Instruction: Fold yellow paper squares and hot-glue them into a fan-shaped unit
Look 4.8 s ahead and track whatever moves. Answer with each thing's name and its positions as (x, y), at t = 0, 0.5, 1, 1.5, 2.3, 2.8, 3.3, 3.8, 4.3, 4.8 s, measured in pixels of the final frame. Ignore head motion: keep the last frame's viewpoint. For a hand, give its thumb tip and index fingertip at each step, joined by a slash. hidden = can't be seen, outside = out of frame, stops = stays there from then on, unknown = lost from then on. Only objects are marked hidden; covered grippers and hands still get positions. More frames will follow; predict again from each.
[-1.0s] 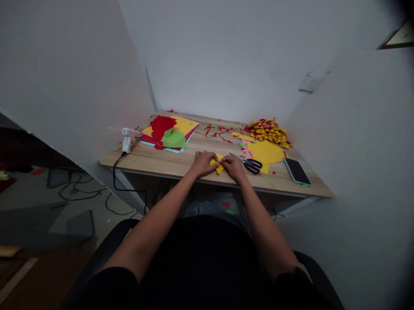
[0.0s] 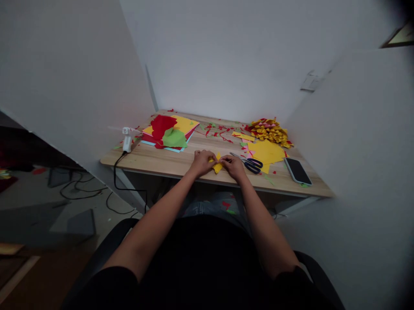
left hand: (219, 161)/(215, 159) (219, 158)/(217, 155) (217, 154)/(214, 150) (216, 154)/(214, 150) (213, 151)/(212, 147) (216, 156)/(213, 146) (216, 154)/(216, 148) (216, 155)/(216, 150) (216, 153)/(216, 150) (218, 158)/(217, 160)

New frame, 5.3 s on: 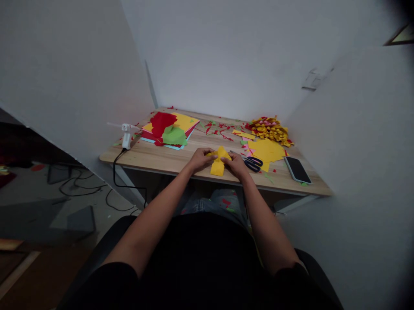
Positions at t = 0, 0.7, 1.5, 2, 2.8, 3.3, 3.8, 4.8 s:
folded yellow paper piece: (219, 160) (218, 160) (218, 161) (220, 163) (215, 160) (215, 161) (219, 153) (215, 133)
left hand: (217, 154)/(217, 155) (219, 156)/(219, 155) (218, 156)/(217, 156) (219, 159)/(219, 159) (218, 156)/(217, 156) (218, 154)/(218, 156) (215, 149)/(215, 147) (216, 129)/(214, 125)
right hand: (220, 157)/(219, 158) (219, 158)/(218, 159) (220, 157)/(218, 157) (220, 157)/(219, 157) (220, 157)/(219, 157) (221, 156)/(220, 156) (226, 152)/(225, 152) (217, 132)/(220, 126)

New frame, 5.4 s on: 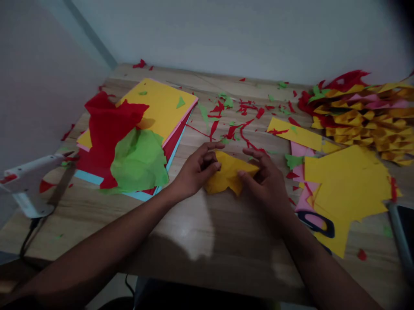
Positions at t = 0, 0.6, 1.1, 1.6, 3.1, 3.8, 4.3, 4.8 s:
folded yellow paper piece: (228, 172) (227, 180) (229, 184) (227, 188) (231, 182) (233, 191) (238, 187) (236, 186)
left hand: (222, 164)/(223, 146) (230, 178)/(226, 153) (228, 169)/(220, 171) (232, 179)/(218, 167) (227, 172)/(221, 174) (230, 180)/(230, 181) (232, 183)/(227, 180) (230, 180)/(231, 176)
right hand: (237, 170)/(240, 152) (234, 173)/(234, 177) (234, 176)/(235, 180) (231, 182)/(232, 169) (226, 185)/(229, 179) (237, 185)/(237, 186) (239, 188)/(243, 190) (238, 187)/(245, 184)

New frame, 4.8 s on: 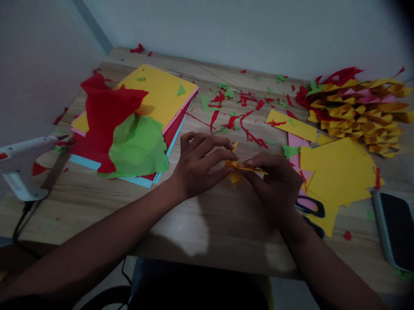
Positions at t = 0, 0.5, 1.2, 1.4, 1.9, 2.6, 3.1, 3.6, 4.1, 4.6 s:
folded yellow paper piece: (238, 170) (235, 174) (234, 159) (234, 157) (235, 158) (237, 156) (237, 158) (240, 160) (240, 160) (244, 167)
left hand: (232, 165)/(233, 161) (233, 166)/(230, 167) (226, 153)/(222, 154) (225, 152)/(220, 154) (227, 153)/(221, 153) (227, 156)/(224, 157) (230, 158)/(226, 157) (232, 159)/(228, 160) (231, 162)/(230, 164) (233, 173)/(235, 170)
right hand: (239, 171)/(247, 167) (239, 167)/(241, 169) (232, 169)/(249, 158) (233, 167)/(251, 161) (230, 169)/(238, 165) (233, 170)/(238, 172) (234, 169)/(240, 169) (233, 169)/(239, 174) (236, 167)/(241, 170) (237, 171)/(240, 171)

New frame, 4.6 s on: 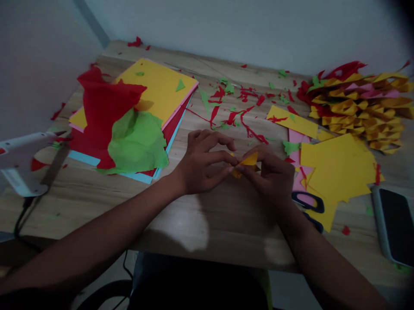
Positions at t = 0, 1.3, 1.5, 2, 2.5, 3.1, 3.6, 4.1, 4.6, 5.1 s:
folded yellow paper piece: (244, 163) (240, 171) (239, 169) (238, 152) (238, 153) (239, 157) (243, 158) (243, 158) (244, 158) (239, 165)
left hand: (233, 168)/(235, 166) (234, 165)/(233, 163) (234, 166)/(234, 160) (225, 149)/(222, 152) (226, 151)/(223, 153) (229, 155)/(224, 157) (232, 160)/(228, 162) (231, 158)/(229, 160) (238, 168)/(231, 166) (244, 178)/(231, 168)
right hand: (237, 167)/(240, 167) (244, 161)/(246, 167) (250, 161)/(249, 166) (255, 158)/(260, 153) (234, 164)/(235, 164) (232, 170)/(239, 169) (240, 167)/(246, 166) (234, 168)/(239, 168) (235, 167)/(241, 167) (231, 173)/(240, 167)

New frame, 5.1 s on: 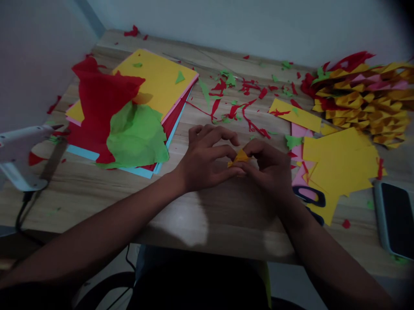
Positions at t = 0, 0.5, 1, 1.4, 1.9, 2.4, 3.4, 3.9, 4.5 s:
folded yellow paper piece: (241, 158) (239, 160) (243, 160) (238, 151) (242, 159) (238, 153) (233, 158) stops
left hand: (245, 171)/(233, 162) (235, 156)/(234, 159) (237, 165)/(236, 161) (229, 153)/(227, 156) (236, 162)/(243, 150) (237, 156)/(233, 128) (218, 142)/(216, 130) (228, 154)/(229, 142) (219, 140)/(206, 144)
right hand: (233, 166)/(241, 160) (237, 161)/(242, 156) (248, 163)/(245, 166) (272, 157)/(258, 150) (240, 155)/(242, 162) (251, 144)/(251, 154) (253, 144)/(254, 133) (245, 148)/(251, 134) (261, 140)/(262, 131)

